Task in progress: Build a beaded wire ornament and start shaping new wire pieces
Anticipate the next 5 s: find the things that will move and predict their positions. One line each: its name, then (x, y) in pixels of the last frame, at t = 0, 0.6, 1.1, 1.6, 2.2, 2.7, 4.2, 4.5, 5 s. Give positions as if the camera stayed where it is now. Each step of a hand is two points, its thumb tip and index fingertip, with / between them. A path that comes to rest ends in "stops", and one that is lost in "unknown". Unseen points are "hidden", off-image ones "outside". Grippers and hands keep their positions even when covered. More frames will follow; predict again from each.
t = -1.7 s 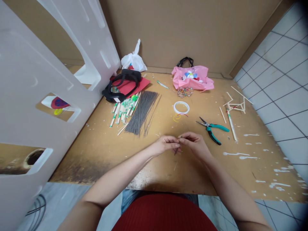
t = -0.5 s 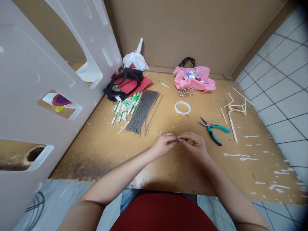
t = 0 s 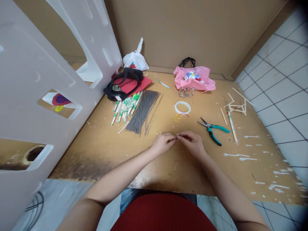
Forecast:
teal and black pliers: (211, 128) (211, 128) (211, 128) (211, 128) (211, 128) (211, 129) (196, 138) stops
left hand: (177, 141)/(178, 143) (181, 149)/(183, 148) (180, 144)/(181, 144) (178, 144)/(177, 146) (182, 148)/(181, 146) stops
right hand: (178, 137)/(178, 138) (182, 140)/(181, 139) (180, 140)/(180, 139) (179, 140)/(177, 139) (194, 137)/(192, 130) (213, 141)/(213, 125) (201, 147)/(196, 143) stops

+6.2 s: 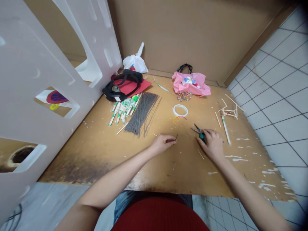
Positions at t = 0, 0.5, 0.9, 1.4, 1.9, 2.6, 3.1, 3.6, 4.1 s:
teal and black pliers: (202, 134) (202, 135) (202, 135) (202, 135) (202, 135) (202, 135) (202, 135) (203, 135) (208, 131)
right hand: (198, 138)/(200, 132) (176, 139)/(176, 139) (175, 139)/(174, 140) (178, 138)/(178, 135) (180, 137)/(179, 136) (178, 139)/(177, 139) (179, 139)/(179, 132) (206, 147)/(208, 132) (210, 141)/(207, 134)

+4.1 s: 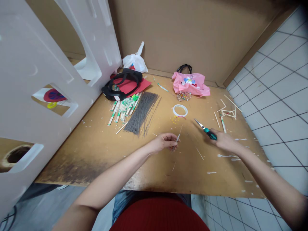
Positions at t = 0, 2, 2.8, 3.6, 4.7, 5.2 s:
teal and black pliers: (207, 131) (189, 142) stops
bundle of short wire pieces: (178, 139) (176, 145) (176, 147) stops
left hand: (179, 144)/(179, 141) (180, 148)/(179, 146) stops
right hand: (210, 141)/(206, 134) (198, 152)/(194, 148) (194, 151)/(189, 145) (191, 150)/(189, 147) (193, 154)/(189, 150) (192, 151)/(189, 149)

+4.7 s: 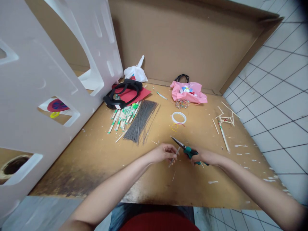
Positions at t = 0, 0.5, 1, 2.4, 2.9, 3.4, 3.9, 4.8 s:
teal and black pliers: (188, 150) (186, 150) (187, 150) (208, 138) stops
bundle of short wire pieces: (175, 156) (174, 156) (174, 156) (170, 146) (170, 146) (166, 144) (170, 135) (170, 135)
left hand: (179, 157)/(177, 155) (178, 157)/(177, 154) (179, 158)/(177, 155) (174, 146)/(171, 144) (174, 145)/(170, 144) (168, 142)/(167, 140) (160, 128)/(161, 128) (148, 131)/(146, 135)
right hand: (192, 162)/(189, 158) (192, 159)/(188, 157) (191, 158)/(188, 155) (206, 141)/(209, 136) (200, 148)/(201, 150) (199, 152)/(198, 153) (183, 144)/(182, 146) (186, 143)/(185, 145)

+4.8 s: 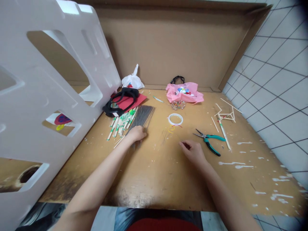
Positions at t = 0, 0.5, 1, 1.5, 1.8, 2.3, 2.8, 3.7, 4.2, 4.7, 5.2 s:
few long thin wires: (147, 124) (146, 123) (155, 128) (160, 133) (165, 134) (171, 133) (165, 133) (165, 133) (169, 125) stops
left hand: (144, 135)/(143, 139) (144, 132)/(145, 131) (167, 144)/(165, 144) (162, 142)/(163, 145) (144, 132)/(145, 133) (162, 137)/(162, 139) (172, 145)/(171, 146) (171, 146)/(170, 147) (168, 143)/(170, 147) (169, 145)/(170, 149) (145, 134)/(146, 134)
right hand: (181, 143)/(180, 145) (180, 144)/(178, 146) (170, 151)/(168, 154) (170, 150)/(171, 152) (173, 147)/(175, 148) (174, 147)/(175, 146) (171, 149)/(171, 150) (169, 151)/(170, 152) (173, 145)/(174, 146) stops

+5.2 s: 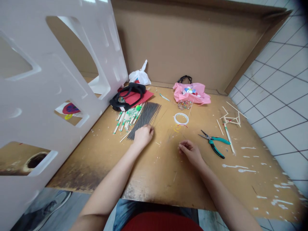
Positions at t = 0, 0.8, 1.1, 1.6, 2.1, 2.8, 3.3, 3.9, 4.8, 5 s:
teal and black pliers: (211, 140) (211, 140) (211, 140) (211, 140) (211, 140) (211, 140) (211, 140) (211, 140) (206, 143) (196, 147)
few long thin wires: (187, 124) (187, 124) (187, 123) (186, 128) (181, 129) (176, 132) (174, 133) (167, 124) (172, 133) (176, 134)
left hand: (151, 130)/(152, 131) (160, 137)/(159, 138) (162, 134)/(163, 134) (173, 146)/(173, 145) (180, 150)/(175, 150) (176, 148)/(177, 148) (175, 147)/(175, 148) (173, 140)/(169, 139) (175, 145)/(172, 144) (177, 149)/(175, 146)
right hand: (179, 145)/(180, 145) (180, 144)/(181, 145) (181, 144)/(181, 146) (181, 144)/(181, 145) (178, 148)/(178, 148) (177, 150)/(174, 151) (176, 151)/(175, 152) (211, 147)/(212, 135) (209, 151)/(202, 143) (201, 156)/(195, 153)

